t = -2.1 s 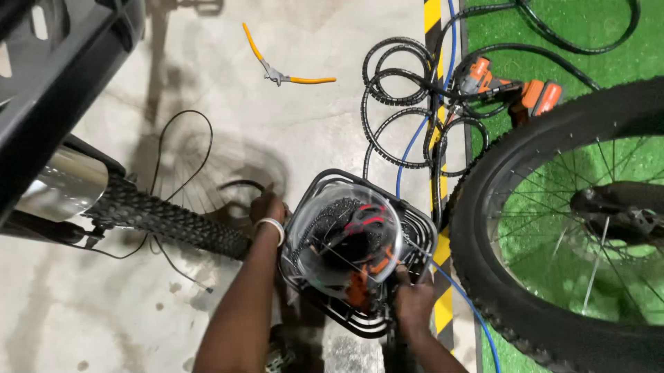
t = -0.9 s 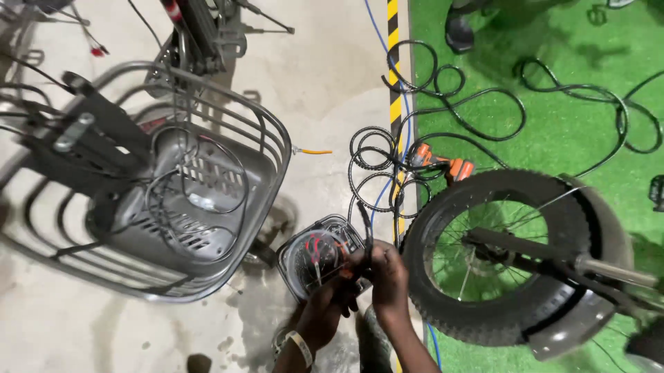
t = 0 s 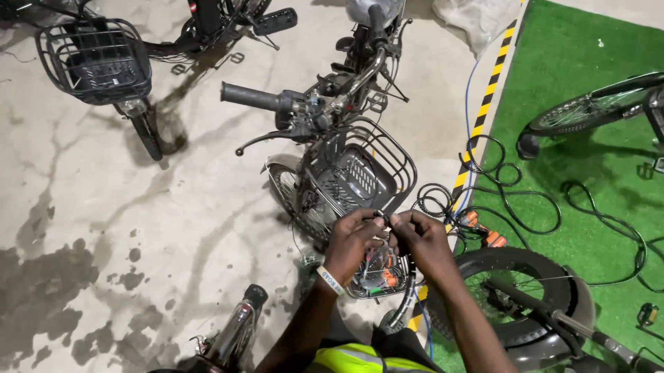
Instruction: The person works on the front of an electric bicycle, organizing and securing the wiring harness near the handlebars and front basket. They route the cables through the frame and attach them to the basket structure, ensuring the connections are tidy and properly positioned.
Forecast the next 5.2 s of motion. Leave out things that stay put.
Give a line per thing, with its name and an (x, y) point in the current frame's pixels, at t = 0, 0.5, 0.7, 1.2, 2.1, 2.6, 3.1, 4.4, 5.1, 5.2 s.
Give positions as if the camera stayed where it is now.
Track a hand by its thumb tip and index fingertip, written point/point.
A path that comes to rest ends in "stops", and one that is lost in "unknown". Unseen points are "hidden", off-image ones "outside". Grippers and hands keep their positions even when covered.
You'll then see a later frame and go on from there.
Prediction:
black spiral cable wrap piece: (394, 228) (319, 160) (323, 157) (323, 161) (350, 267) (344, 274) (314, 261) (295, 152) (248, 184) (235, 171)
electric bicycle with front basket: (337, 114) (337, 114) (337, 114) (337, 114) (337, 114) (337, 114) (337, 114) (348, 100) (332, 111) (332, 116)
left hand: (381, 221)/(383, 215) (306, 158)/(313, 155) (312, 158)/(318, 158) (294, 148)/(300, 147) (304, 253)/(313, 249) (288, 272)/(285, 270) (279, 258)/(281, 255) (282, 107)/(264, 98) (252, 63)/(259, 84) (250, 75)/(266, 94)
right hand: (393, 219)/(391, 226) (312, 159)/(312, 162) (322, 154)/(319, 163) (327, 170)/(331, 164) (373, 279)/(374, 276) (354, 278)/(350, 288) (326, 267)/(323, 273) (283, 155)/(297, 138) (272, 139)/(285, 135) (267, 130)/(274, 130)

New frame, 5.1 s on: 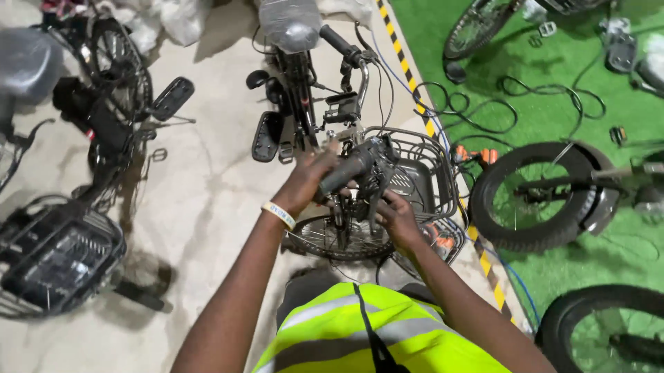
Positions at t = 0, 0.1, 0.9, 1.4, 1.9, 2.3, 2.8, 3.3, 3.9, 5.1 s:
black spiral cable wrap piece: (380, 259) (366, 256) (348, 214) hidden hidden hidden hidden hidden hidden hidden
electric bicycle with front basket: (322, 145) (319, 148) (311, 135) stops
thin black wiring harness: (348, 212) (348, 212) (349, 206) (353, 201) (339, 213) (328, 208) (332, 212) (325, 208) (331, 212) (333, 216)
left hand: (336, 147)/(338, 162) (316, 160)/(332, 168) (352, 193)/(353, 199) (351, 190)/(343, 188) (358, 194)/(356, 188) (330, 190)/(331, 188) (327, 202)/(342, 196) (318, 191)/(325, 190) (328, 193)/(335, 192) (303, 218)/(303, 219)
right hand: (371, 203)/(372, 191) (366, 198)/(366, 194) (336, 199)/(342, 194) (334, 199)/(334, 202) (313, 215)/(313, 215) (321, 190)/(328, 185) (323, 199)/(325, 198) (314, 192)/(324, 205) (344, 202)/(332, 204) (338, 191)/(344, 195)

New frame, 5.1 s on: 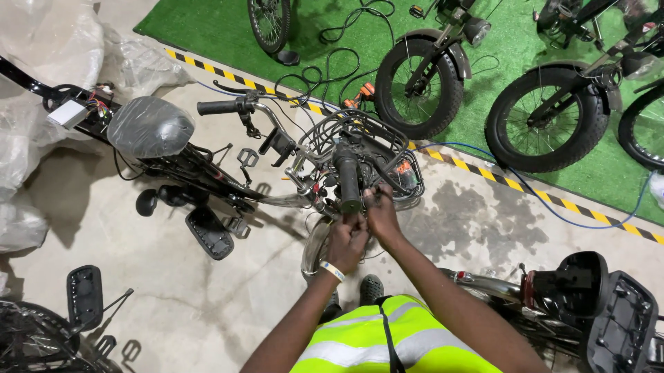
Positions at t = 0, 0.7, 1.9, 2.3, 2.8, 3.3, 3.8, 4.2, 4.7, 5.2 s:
black spiral cable wrap piece: hidden hidden (361, 220) (374, 211) (385, 216) (374, 207) (369, 206) (366, 208) (385, 218) (380, 229)
electric bicycle with front basket: (270, 186) (270, 186) (270, 186) (270, 186) (270, 186) (270, 186) (270, 186) (270, 186) (270, 186) (259, 197)
thin black wiring harness: (364, 216) (355, 215) (356, 222) (359, 224) (358, 232) (355, 221) (359, 216) (358, 218) (335, 229) (332, 252)
left hand: (366, 232)/(366, 233) (353, 211)/(354, 201) (357, 224)/(356, 202) (361, 222)/(360, 203) (344, 201)/(346, 199) (363, 203)/(360, 201) (359, 213)/(356, 200) (349, 204)/(356, 203) (333, 223)/(336, 225) (332, 253)/(332, 258)
right hand: (363, 192)/(366, 192) (364, 199)/(360, 192) (360, 225)/(365, 221) (364, 239)/(366, 227) (359, 253)/(373, 260) (379, 233)/(380, 219) (373, 206)/(368, 201) (366, 209)/(366, 211) (381, 203)/(398, 203) (334, 252)/(331, 245)

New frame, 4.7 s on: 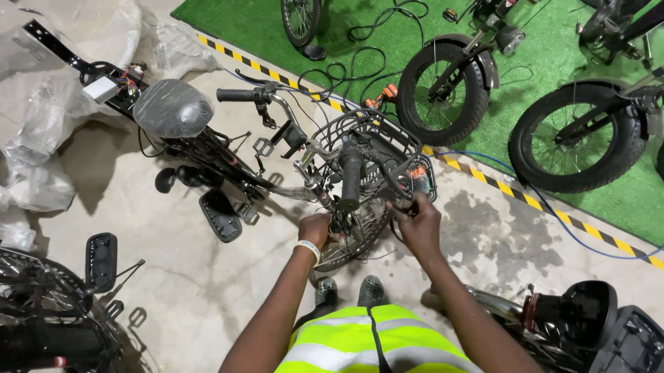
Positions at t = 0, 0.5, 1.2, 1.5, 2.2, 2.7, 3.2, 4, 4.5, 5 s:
thin black wiring harness: (337, 226) (331, 249) (321, 265) (305, 266) (296, 254) (291, 244) (298, 262) (249, 304) (234, 300) (227, 269)
left hand: (336, 220)/(339, 223) (332, 250)/(331, 255) (272, 248)/(263, 241) (306, 247)/(311, 253) (254, 239)/(256, 240) (220, 234)/(239, 233) (301, 258)/(312, 261) (231, 314)/(236, 304) (188, 296)/(194, 294) (179, 307)/(183, 309)
right hand: (385, 206)/(402, 208) (333, 249)/(331, 242) (328, 280)/(332, 283) (304, 268)/(298, 263) (342, 269)/(346, 264) (423, 239)/(412, 240) (302, 265)/(305, 225) (321, 238)/(310, 239) (299, 312)/(306, 322) (265, 277)/(275, 279)

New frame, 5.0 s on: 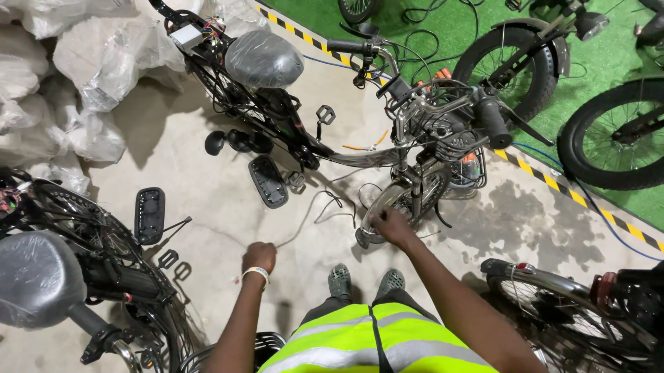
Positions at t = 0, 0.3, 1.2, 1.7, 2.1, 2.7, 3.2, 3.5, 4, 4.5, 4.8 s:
thin black wiring harness: (322, 212) (344, 250) (371, 242) (399, 162) (414, 180) (418, 198) (365, 185) (402, 158) (417, 156) (430, 164) (435, 143)
left hand: (270, 245)/(269, 249) (324, 264)/(329, 267) (389, 212)/(384, 213) (315, 118)/(302, 119) (347, 147)/(328, 119) (364, 171)/(364, 183) (284, 194)/(286, 196) (400, 162)/(391, 150) (406, 153)/(406, 159) (437, 158)/(440, 163) (426, 126)/(427, 123)
right hand: (368, 219)/(373, 224) (343, 208)/(363, 200) (362, 241)/(357, 234) (489, 280)/(496, 286) (471, 235)/(471, 233) (492, 209)/(492, 210) (494, 193)/(487, 197) (408, 155)/(417, 157) (450, 161)/(461, 161) (457, 160)/(463, 161) (452, 148)/(455, 150)

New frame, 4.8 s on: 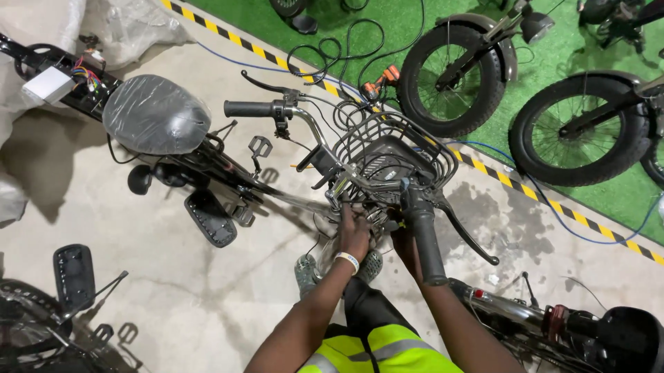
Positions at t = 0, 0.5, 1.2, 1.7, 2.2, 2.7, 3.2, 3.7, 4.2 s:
thin black wiring harness: (371, 223) (349, 211) (341, 210) (348, 206) (353, 205) (353, 207) (362, 208) (360, 206) (364, 214)
left hand: (357, 214)/(358, 205) (350, 220)/(346, 212) (352, 219)/(346, 205) (346, 219)/(340, 197) (348, 215)/(349, 215) (354, 210)/(348, 212) (358, 220)/(354, 213) stops
right hand: (391, 220)/(396, 220) (350, 204)/(354, 206) (346, 208)/(340, 194) (351, 198)/(351, 194) (373, 224)/(371, 214) (358, 216)/(361, 204) (366, 226)/(371, 211) (358, 213)/(359, 205) (366, 217)/(361, 214)

